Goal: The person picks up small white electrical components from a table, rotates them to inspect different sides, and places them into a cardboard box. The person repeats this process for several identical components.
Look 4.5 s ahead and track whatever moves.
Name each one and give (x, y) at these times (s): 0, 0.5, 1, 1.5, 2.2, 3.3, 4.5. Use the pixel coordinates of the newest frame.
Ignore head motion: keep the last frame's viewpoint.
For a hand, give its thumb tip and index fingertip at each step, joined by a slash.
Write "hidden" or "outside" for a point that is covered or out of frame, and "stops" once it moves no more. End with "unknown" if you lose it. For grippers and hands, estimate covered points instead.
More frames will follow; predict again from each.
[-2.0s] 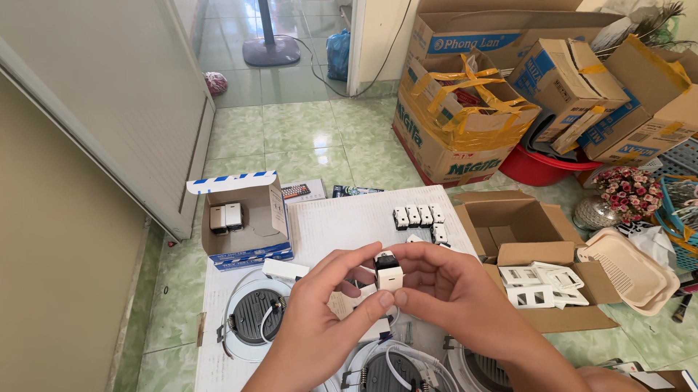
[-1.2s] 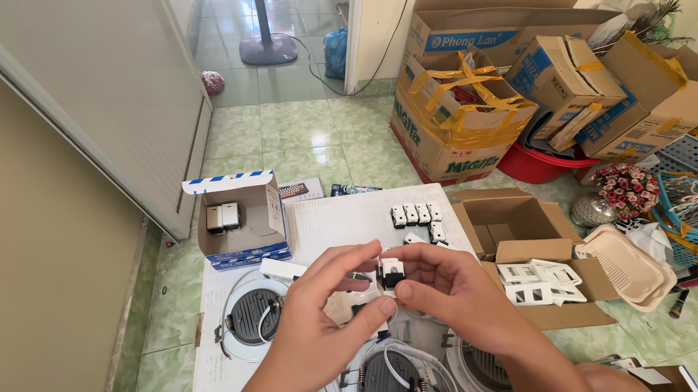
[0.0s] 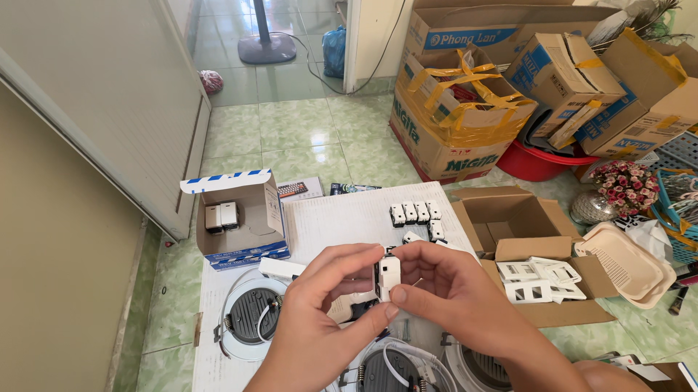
left hand: (392, 306)/(384, 252) (391, 300)/(385, 253) (394, 298)/(386, 257) (379, 296)/(380, 241) (390, 304)/(383, 248) (369, 283)/(366, 254) (387, 297)/(373, 259)
right hand: (395, 295)/(388, 259) (389, 301)/(387, 260) (395, 291)/(388, 267) (389, 297)/(385, 255) (389, 303)/(388, 250) (379, 308)/(386, 255) (381, 300)/(372, 253)

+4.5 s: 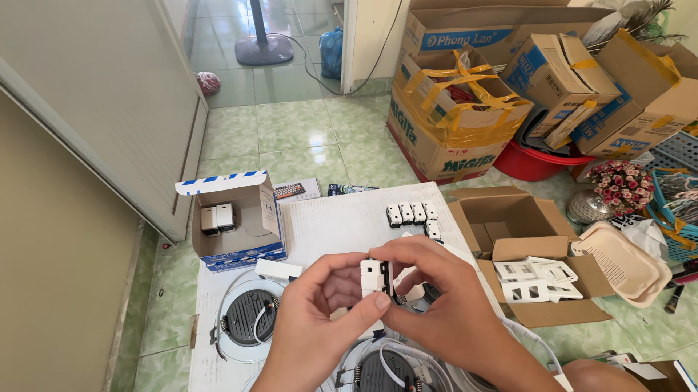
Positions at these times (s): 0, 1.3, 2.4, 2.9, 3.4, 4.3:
small white and black switch module: (377, 280) (381, 279) (373, 283) (368, 294) (379, 282) (256, 215)
left hand: (385, 299)/(371, 260) (363, 287)/(371, 270) (372, 298)/(376, 271) (357, 276)/(377, 278) (378, 300)/(380, 265) (222, 244)/(197, 225)
right hand: (380, 302)/(370, 255) (374, 305)/(376, 250) (371, 310)/(368, 260) (373, 316)/(360, 270) (384, 302)/(379, 258) (271, 223)/(270, 210)

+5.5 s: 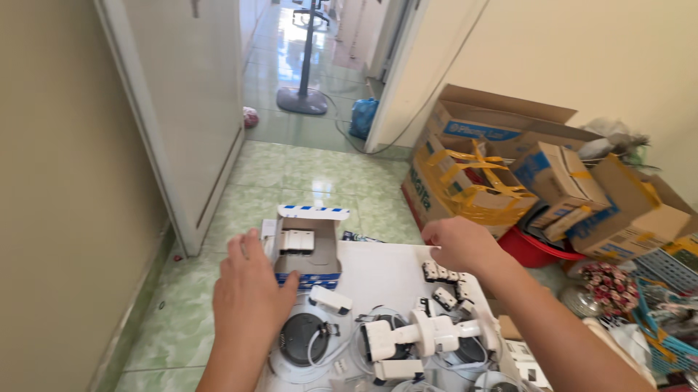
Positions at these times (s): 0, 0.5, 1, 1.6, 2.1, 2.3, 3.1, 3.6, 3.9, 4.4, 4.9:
small white and black switch module: (430, 270) (430, 269) (454, 316) (447, 312) (454, 317) stops
left hand: (296, 274)/(252, 233) (361, 288)/(342, 281) (454, 337)/(454, 294) (455, 334)/(446, 291) (454, 339)/(456, 292) (462, 340)/(451, 289) (461, 343)/(460, 300) (462, 341)/(447, 295) (458, 340)/(447, 297) (454, 341)/(450, 295) (462, 338)/(448, 295)
right hand: (439, 247)/(425, 242) (428, 281)/(418, 264) (458, 289)/(426, 315) (449, 331)/(433, 292) (453, 335)/(440, 296) (451, 338)/(447, 301) (451, 330)/(434, 312) (450, 341)/(445, 296) (449, 343)/(445, 296) (448, 331)/(435, 311) (448, 341)/(445, 309)

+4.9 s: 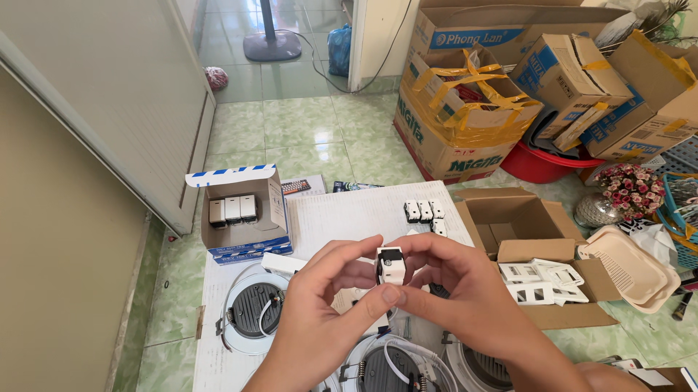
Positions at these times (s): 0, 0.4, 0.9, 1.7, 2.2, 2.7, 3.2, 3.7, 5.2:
left hand: (396, 290)/(385, 241) (394, 289)/(388, 246) (398, 291)/(392, 245) (394, 296)/(388, 241) (401, 296)/(386, 244) (385, 288)/(380, 247) (372, 276)/(373, 246) (391, 292)/(374, 254) (380, 287)/(370, 260)
right hand: (393, 291)/(392, 255) (405, 285)/(389, 250) (401, 283)/(390, 252) (389, 299)/(387, 242) (393, 297)/(386, 245) (387, 297)/(387, 242) (376, 305)/(387, 242) (387, 294)/(389, 243) (384, 298)/(382, 240)

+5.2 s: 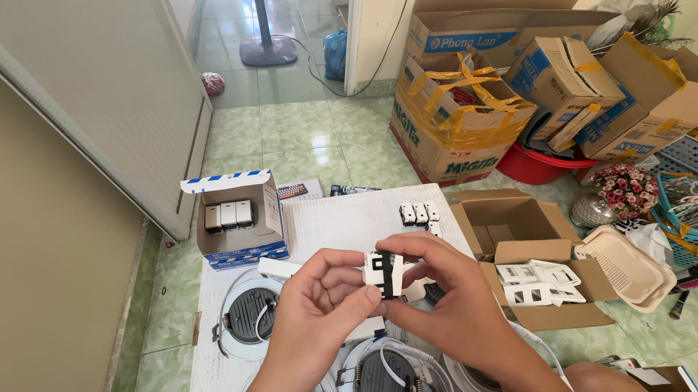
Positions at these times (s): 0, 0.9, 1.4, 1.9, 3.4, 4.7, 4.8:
small white and black switch module: (383, 273) (386, 276) (375, 292) (379, 281) (239, 244) (250, 208) (261, 211)
left hand: (377, 292)/(367, 265) (368, 280)/(377, 275) (364, 274)/(376, 284) (377, 296)/(375, 271) (191, 239)/(202, 236) (231, 244)/(220, 230) (230, 243)/(220, 234)
right hand: (381, 302)/(379, 245) (379, 303)/(379, 246) (376, 317)/(368, 259) (372, 309)/(373, 251) (249, 269)/(235, 230) (253, 211)/(272, 198) (250, 195)/(267, 198)

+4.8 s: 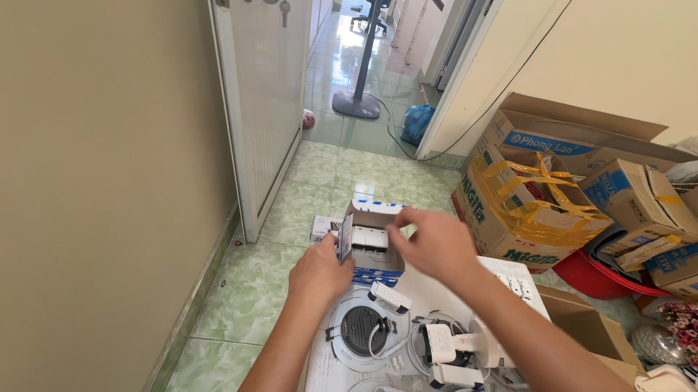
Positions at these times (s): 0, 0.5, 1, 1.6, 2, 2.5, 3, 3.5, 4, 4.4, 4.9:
small white and black switch module: (507, 310) (507, 310) (499, 311) (507, 314) (515, 315) (531, 331) (538, 337) (538, 333) (530, 340) stops
left hand: (350, 261)/(338, 251) (357, 259)/(326, 234) (437, 304)/(419, 296) (519, 333)/(493, 309) (511, 343)/(516, 294) (528, 356)/(538, 306) (542, 362)/(539, 302) (547, 359)/(541, 315) (548, 363)/(548, 322) (549, 360)/(533, 309) (543, 361)/(529, 315)
right hand: (388, 227)/(395, 233) (506, 280)/(497, 268) (501, 318)/(495, 305) (500, 335)/(517, 320) (527, 342)/(515, 317) (527, 352)/(510, 317) (517, 363)/(514, 321) (520, 361)/(523, 324) (523, 346)/(500, 326) (518, 359)/(510, 316) (515, 365)/(511, 316)

